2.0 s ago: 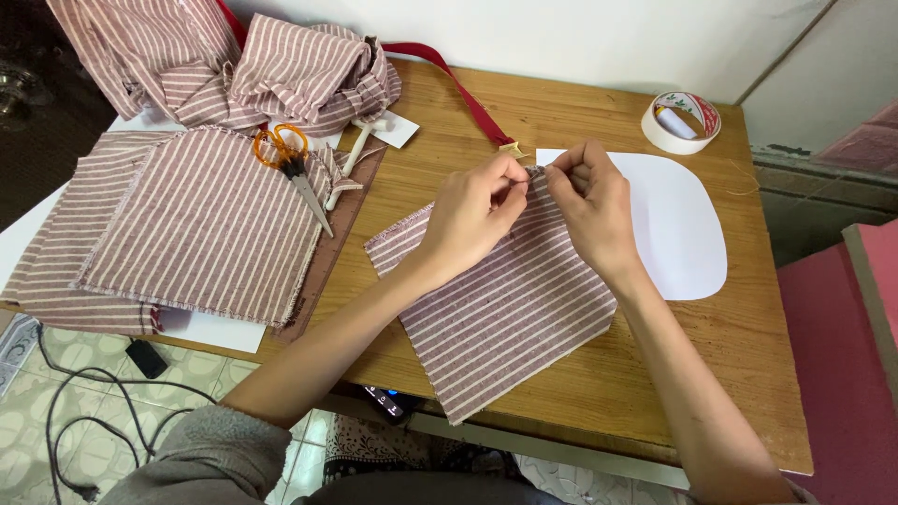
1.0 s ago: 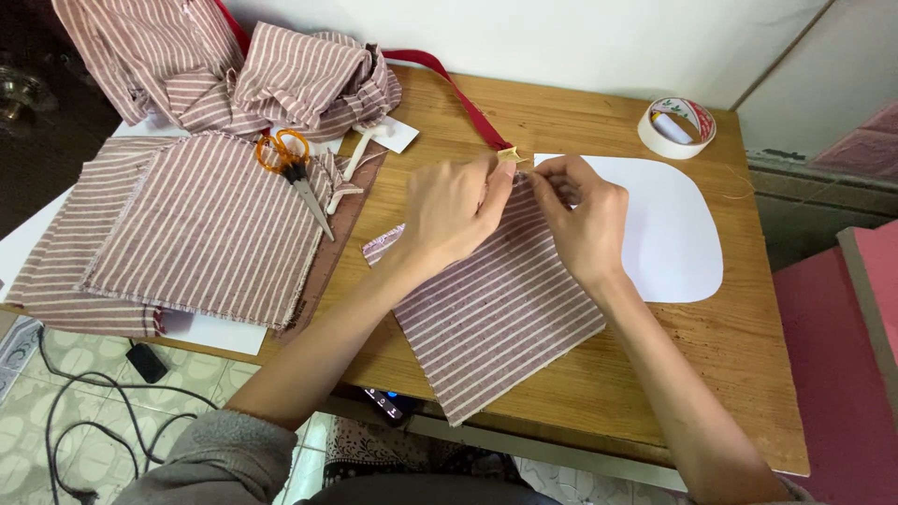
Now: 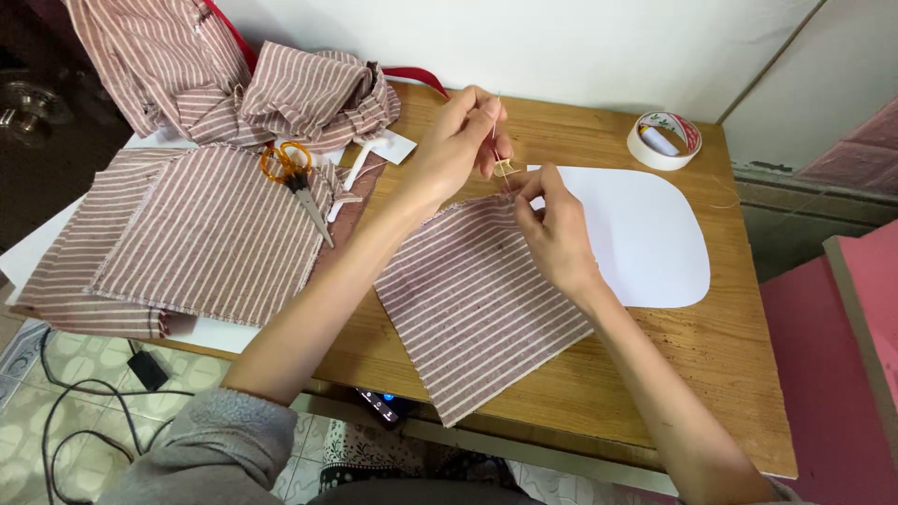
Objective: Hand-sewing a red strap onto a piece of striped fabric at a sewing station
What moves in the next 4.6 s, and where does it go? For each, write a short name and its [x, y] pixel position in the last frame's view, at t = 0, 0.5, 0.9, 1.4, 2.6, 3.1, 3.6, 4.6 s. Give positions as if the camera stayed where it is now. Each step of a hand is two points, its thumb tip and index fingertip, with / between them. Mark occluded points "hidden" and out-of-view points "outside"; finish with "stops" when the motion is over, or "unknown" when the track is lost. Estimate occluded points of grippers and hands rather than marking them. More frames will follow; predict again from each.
sewing needle with thread: [498, 107] [495, 56] [490, 46] hidden hidden hidden [484, 109] hidden
left hand: [497, 103]/[502, 124] [492, 66]/[504, 82] [481, 66]/[496, 74] [513, 200]/[513, 201] [514, 200]/[506, 204] [508, 157]/[497, 161] [482, 109]/[495, 119] [487, 97]/[503, 96]
right hand: [524, 202]/[524, 204] [521, 207]/[525, 206] [516, 194]/[521, 193] [529, 185]/[534, 184] [522, 187]/[525, 186] [516, 189]/[517, 189] [521, 193]/[528, 200] [510, 198]/[515, 199]

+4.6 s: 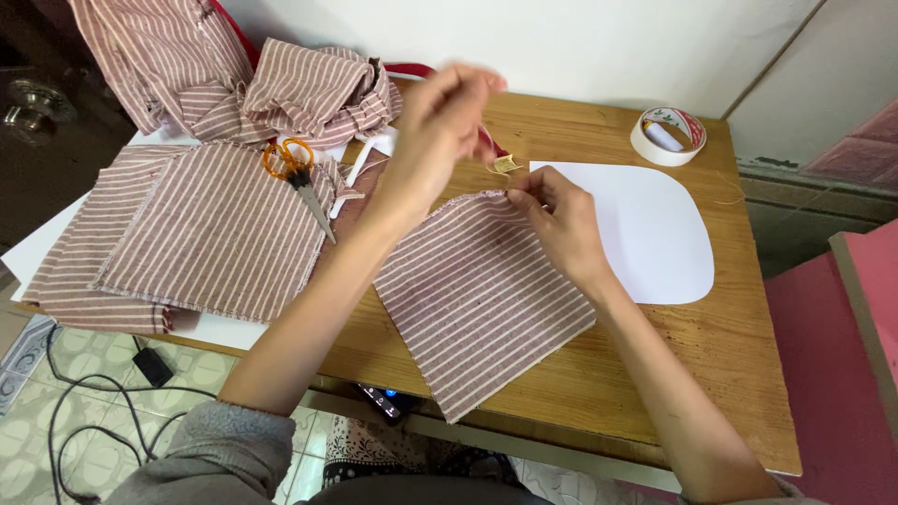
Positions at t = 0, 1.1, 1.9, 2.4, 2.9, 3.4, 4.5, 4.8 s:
left hand: [490, 91]/[505, 90] [506, 193]/[496, 198] [512, 196]/[510, 191] [487, 156]/[505, 138] [517, 194]/[517, 189] stops
right hand: [512, 193]/[517, 194] [523, 199]/[510, 197] [521, 193]/[517, 191] [539, 184]/[539, 183] [549, 181]/[546, 180] [548, 182]/[545, 180] [543, 178]/[536, 180] [541, 178]/[535, 180]

